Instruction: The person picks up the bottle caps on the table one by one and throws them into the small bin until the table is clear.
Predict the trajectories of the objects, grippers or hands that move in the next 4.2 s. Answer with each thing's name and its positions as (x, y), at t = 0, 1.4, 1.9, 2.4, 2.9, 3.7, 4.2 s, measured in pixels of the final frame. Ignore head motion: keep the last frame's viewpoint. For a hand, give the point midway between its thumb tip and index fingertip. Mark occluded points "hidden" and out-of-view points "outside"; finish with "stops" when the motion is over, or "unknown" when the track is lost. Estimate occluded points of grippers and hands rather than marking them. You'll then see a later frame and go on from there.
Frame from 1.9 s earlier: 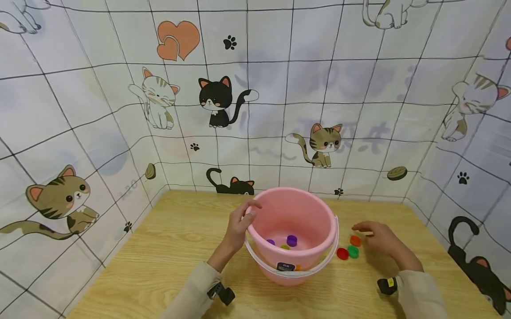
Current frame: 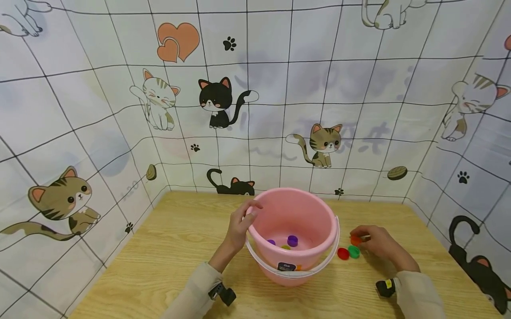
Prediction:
orange bottle cap: (356, 240) (358, 237) (357, 236) (357, 235) (355, 232) (353, 231) (352, 229)
right hand: (358, 241) (360, 238) (358, 238) (358, 236) (356, 233) (354, 231) (352, 231)

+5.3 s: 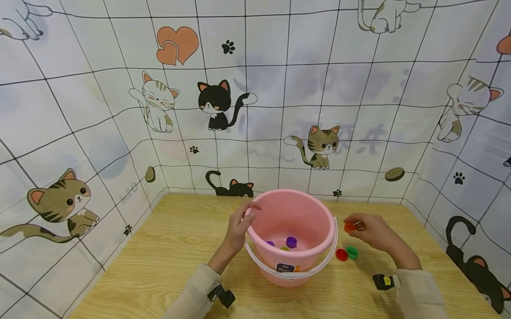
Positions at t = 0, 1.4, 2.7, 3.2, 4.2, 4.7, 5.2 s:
orange bottle cap: (350, 228) (348, 227) (348, 224) (344, 223) (342, 217) (337, 211) (332, 206)
right hand: (349, 230) (348, 229) (348, 227) (345, 226) (342, 220) (336, 213) (331, 209)

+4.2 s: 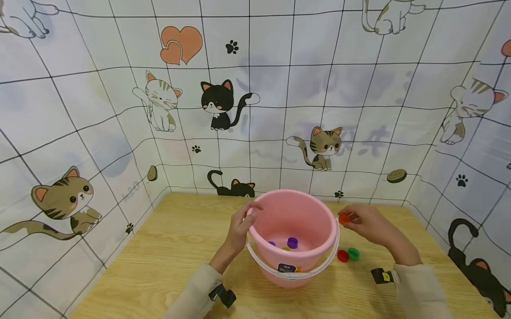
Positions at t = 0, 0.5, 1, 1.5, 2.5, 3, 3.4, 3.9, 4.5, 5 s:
orange bottle cap: (344, 218) (339, 212) (335, 207) (331, 201) (323, 190) (315, 186) (309, 185) (304, 183) (296, 183) (295, 184)
right hand: (344, 221) (338, 213) (334, 210) (331, 204) (324, 193) (315, 189) (310, 188) (305, 185) (297, 185) (297, 187)

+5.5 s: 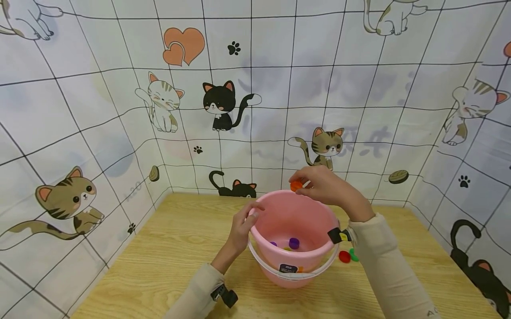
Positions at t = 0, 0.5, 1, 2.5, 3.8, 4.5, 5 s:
orange bottle cap: (296, 185) (296, 184) (278, 240) stops
right hand: (297, 188) (297, 188) (296, 187) (322, 195) (341, 230) (347, 243) (350, 247)

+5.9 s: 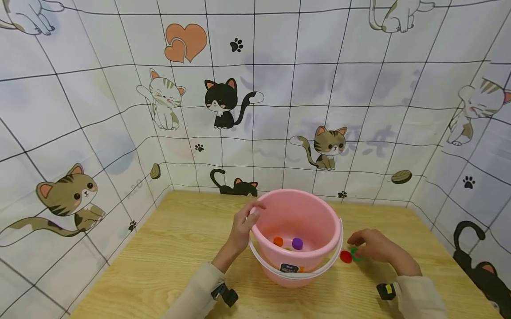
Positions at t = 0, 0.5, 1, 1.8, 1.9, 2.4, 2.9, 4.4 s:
green bottle cap: (355, 253) (355, 251) (356, 251) (356, 252) (356, 252) (356, 250) (356, 246) (354, 238)
right hand: (354, 251) (355, 253) (356, 253) (359, 253) (359, 253) (359, 251) (358, 247) (354, 240)

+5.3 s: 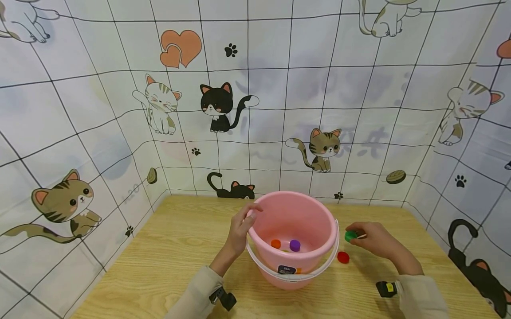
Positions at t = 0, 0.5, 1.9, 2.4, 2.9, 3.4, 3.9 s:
green bottle cap: (350, 236) (350, 234) (349, 231) (345, 229) (343, 222) (341, 217) (339, 213)
right hand: (351, 237) (350, 236) (348, 232) (343, 230) (340, 224) (339, 219) (338, 214)

